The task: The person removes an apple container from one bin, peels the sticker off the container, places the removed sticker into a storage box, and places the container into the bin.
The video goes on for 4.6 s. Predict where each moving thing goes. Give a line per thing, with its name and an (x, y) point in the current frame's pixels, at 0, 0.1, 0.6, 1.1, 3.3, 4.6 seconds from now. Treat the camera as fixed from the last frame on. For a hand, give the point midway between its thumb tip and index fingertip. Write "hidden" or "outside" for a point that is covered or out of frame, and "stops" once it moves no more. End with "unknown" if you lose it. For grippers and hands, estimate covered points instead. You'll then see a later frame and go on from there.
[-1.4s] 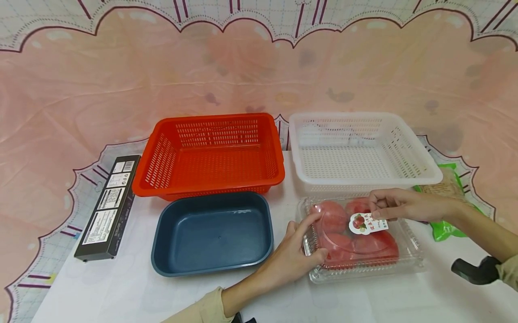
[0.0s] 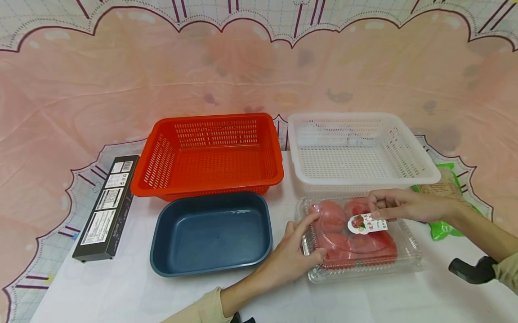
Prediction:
white fruit label sticker: (367, 223) (367, 223) (367, 224) (367, 224) hidden (372, 205)

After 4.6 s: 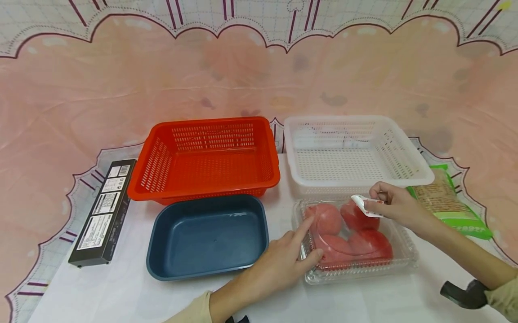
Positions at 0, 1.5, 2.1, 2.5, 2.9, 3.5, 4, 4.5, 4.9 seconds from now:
white fruit label sticker: (367, 206) (346, 216) (343, 220) stops
left hand: (315, 232) (324, 208) (323, 216) (316, 217) (318, 215) (326, 220) stops
right hand: (364, 203) (342, 214) (337, 218) (337, 220) (336, 222) (344, 211) (350, 203) stops

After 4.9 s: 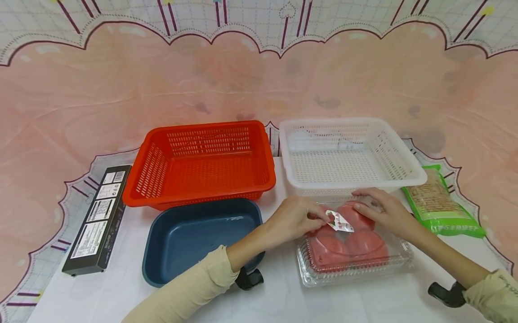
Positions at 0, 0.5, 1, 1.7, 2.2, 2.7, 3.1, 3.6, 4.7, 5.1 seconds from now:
white fruit label sticker: (339, 222) (340, 220) (341, 220) (329, 204) (263, 218) (215, 231) (218, 240) stops
left hand: (323, 222) (323, 221) (324, 221) (306, 207) (248, 221) (204, 238) (205, 244) (210, 248) (211, 242) (233, 234)

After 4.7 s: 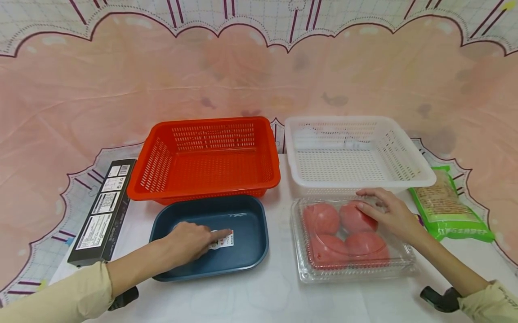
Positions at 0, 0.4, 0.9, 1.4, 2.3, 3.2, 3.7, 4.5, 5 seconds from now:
clear plastic container of red fruit: (351, 238) (351, 238) (351, 238) (352, 240) (353, 239) (357, 245) (313, 241) (221, 158) (207, 152)
left hand: (214, 238) (236, 231) (294, 237) (305, 225) (302, 223) (296, 217) (253, 211) (166, 147) (161, 144)
right hand: (351, 201) (353, 200) (372, 202) (380, 212) (379, 208) (387, 215) (356, 209) (260, 139) (235, 141)

